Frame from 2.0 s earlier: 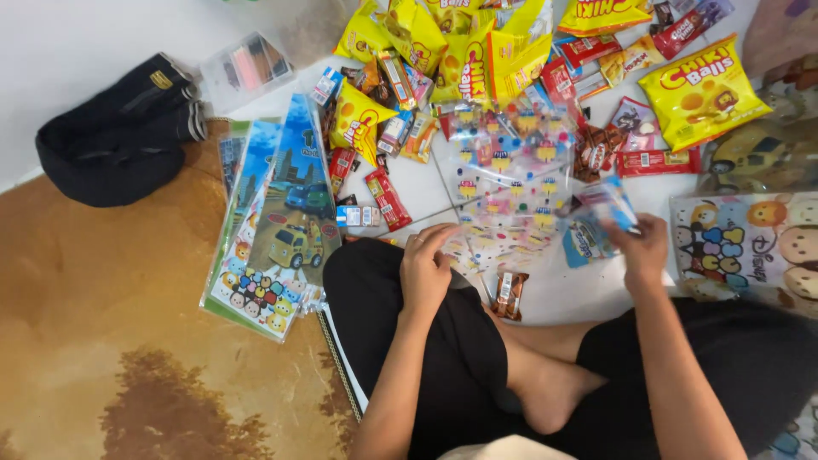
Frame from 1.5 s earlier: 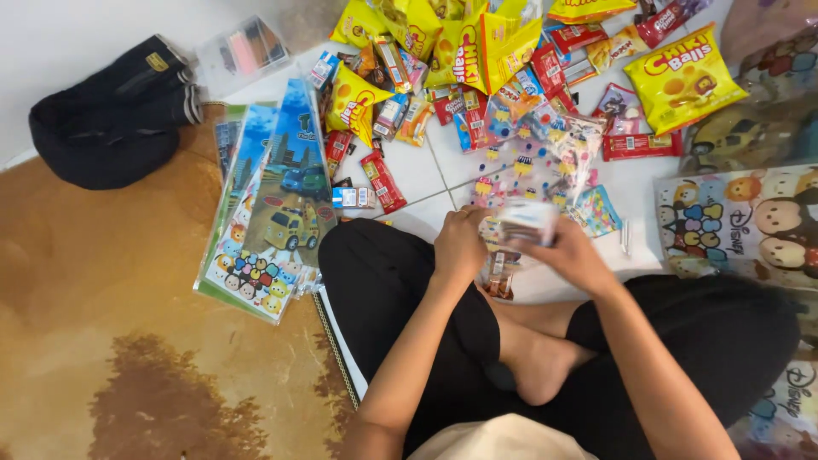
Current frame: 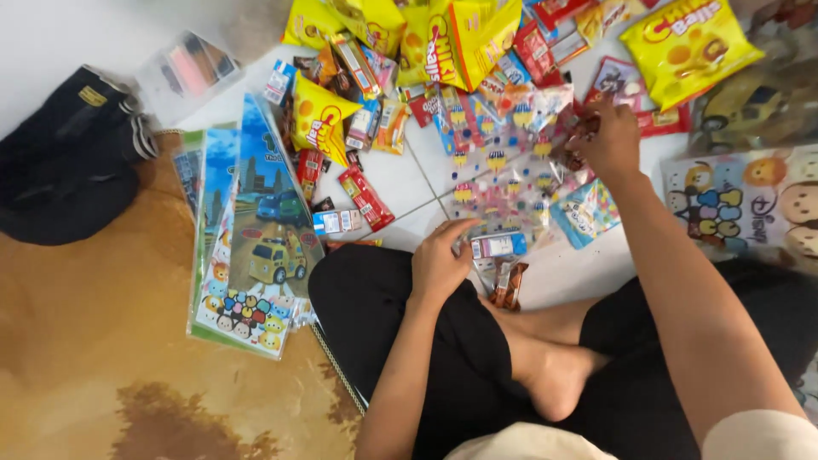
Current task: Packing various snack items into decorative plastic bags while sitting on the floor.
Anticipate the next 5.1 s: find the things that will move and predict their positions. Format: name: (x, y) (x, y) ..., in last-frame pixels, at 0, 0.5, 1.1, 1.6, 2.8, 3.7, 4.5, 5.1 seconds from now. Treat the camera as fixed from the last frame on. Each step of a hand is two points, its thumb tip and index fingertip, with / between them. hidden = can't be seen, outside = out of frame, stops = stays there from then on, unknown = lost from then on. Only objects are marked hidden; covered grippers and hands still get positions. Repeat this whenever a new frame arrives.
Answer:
brown snack packet: (578, 138) (581, 155) (552, 203) (531, 237) stops
small pink candy packet: (586, 169) (586, 169) (586, 169) hidden (615, 171) (486, 249) stops
pink and purple snack sachet: (616, 79) (616, 79) (616, 79) (616, 79) (616, 79) (616, 79) (624, 155) (514, 233)
right hand: (572, 148)/(594, 107) (580, 169)/(600, 151) (537, 230)/(532, 226) (574, 196)/(564, 174) (597, 177)/(608, 166) (559, 168)/(562, 141) (600, 163)/(625, 148) (504, 242)/(494, 227)

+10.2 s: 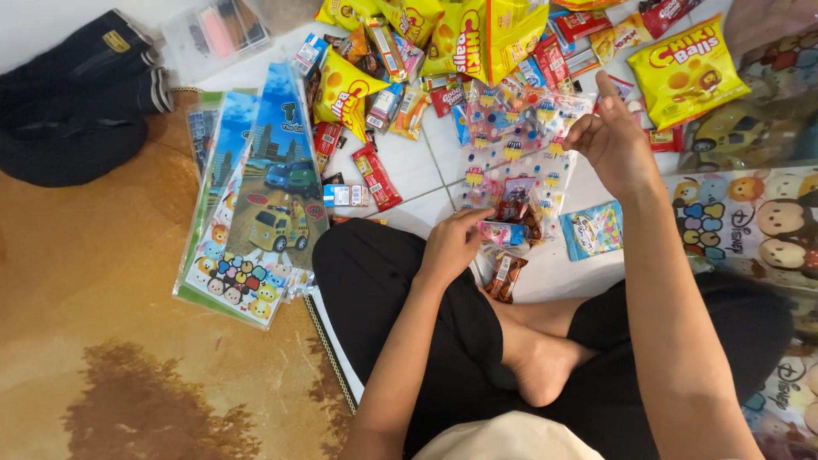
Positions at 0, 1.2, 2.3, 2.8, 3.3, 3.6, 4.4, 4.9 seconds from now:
clear cupcake-print plastic bag: (518, 160) (520, 155) (523, 159) (521, 158) (521, 152) (528, 150) (519, 164) (531, 150)
light blue candy pouch: (593, 230) (593, 230) (638, 186) (506, 217) (508, 218) (513, 223) (506, 224) (506, 224)
yellow Chiki Balls bag: (688, 73) (688, 73) (688, 73) (688, 73) (688, 73) (688, 73) (674, 67) (653, 93)
right hand: (605, 101)/(599, 75) (600, 128)/(590, 112) (614, 201)/(638, 175) (510, 226)/(530, 217) (523, 229)/(527, 221) (538, 231)/(537, 189) (671, 74)/(719, 35) (649, 101)/(645, 84)

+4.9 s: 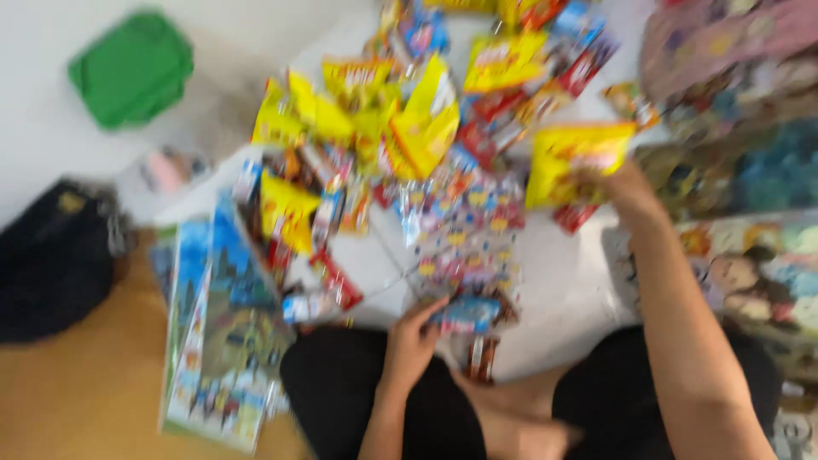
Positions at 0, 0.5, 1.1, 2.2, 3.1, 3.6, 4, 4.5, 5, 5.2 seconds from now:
clear cupcake-print plastic bag: (467, 243) (432, 266) (427, 318) outside (507, 418) (679, 248) outside (706, 45) outside outside
yellow Chiki Balls bag: (575, 164) (467, 295) (480, 322) (467, 422) (478, 326) (582, 222) (732, 72) (636, 84) (735, 55) (741, 59)
left hand: (430, 328)/(448, 297) (431, 322)/(433, 306) (429, 334)/(434, 306) (367, 411)/(384, 364) (418, 406)/(412, 352) (370, 361)/(344, 325) (405, 343)/(379, 314) (408, 333)/(381, 303) stops
right hand: (572, 175)/(566, 155) (464, 315)/(472, 279) (484, 339)/(490, 306) (585, 410)/(578, 374) (497, 346)/(509, 323) (626, 223)/(631, 219) (783, 72)/(785, 51) (676, 79)/(690, 75) (783, 60)/(799, 82) (762, 96)/(813, 93)

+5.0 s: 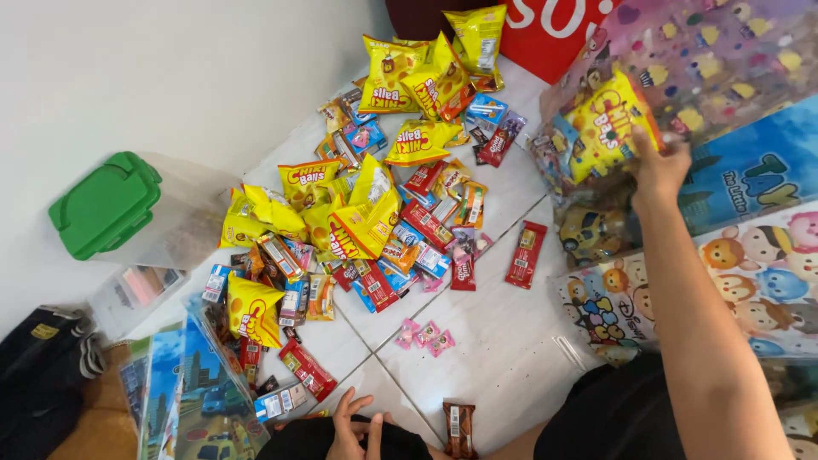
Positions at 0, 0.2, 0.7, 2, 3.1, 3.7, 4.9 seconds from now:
clear cupcake-print plastic bag: (652, 96) (655, 99) (609, 176) stops
yellow Chiki Balls bag: (606, 125) (609, 129) (604, 173) stops
blue Tayo-print plastic bag: (215, 396) (215, 396) (215, 396) (206, 412) (477, 356) (471, 419) (460, 314)
left hand: (379, 414)/(351, 388) (379, 413)/(352, 387) (351, 436)/(333, 413) outside outside (405, 440)/(384, 378) (449, 417)/(431, 381)
right hand: (638, 126)/(658, 139) (630, 154)/(669, 147) (509, 341)/(509, 323) (522, 375)/(515, 360) (525, 359)/(519, 333) (528, 433)/(500, 448) (509, 381)/(512, 361)

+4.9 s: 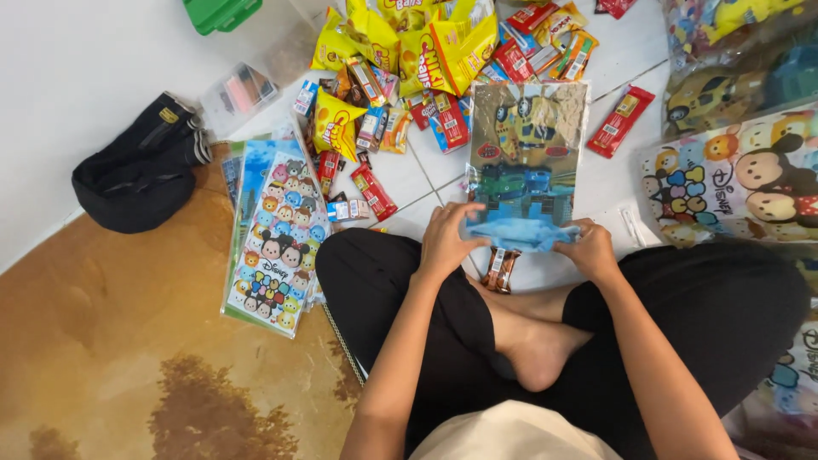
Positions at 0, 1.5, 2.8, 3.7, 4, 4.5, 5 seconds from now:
blue Tayo-print plastic bag: (524, 166) (521, 171) (557, 157) stops
small blue milk carton: (346, 210) (346, 210) (541, 228) (529, 227) stops
brown snack packet: (500, 268) (500, 268) (500, 268) (485, 243) (462, 208) hidden hidden
left hand: (491, 244)/(483, 207) (476, 231)/(478, 190) (526, 225)/(547, 213) (503, 264)/(485, 244) (468, 222)/(456, 200) (514, 227)/(513, 205) (500, 211)/(505, 218)
right hand: (552, 248)/(560, 232) (563, 260)/(533, 216) (557, 248)/(557, 209) (559, 242)/(560, 203) (556, 241)/(559, 201) (555, 242)/(556, 203) (548, 244)/(549, 204)

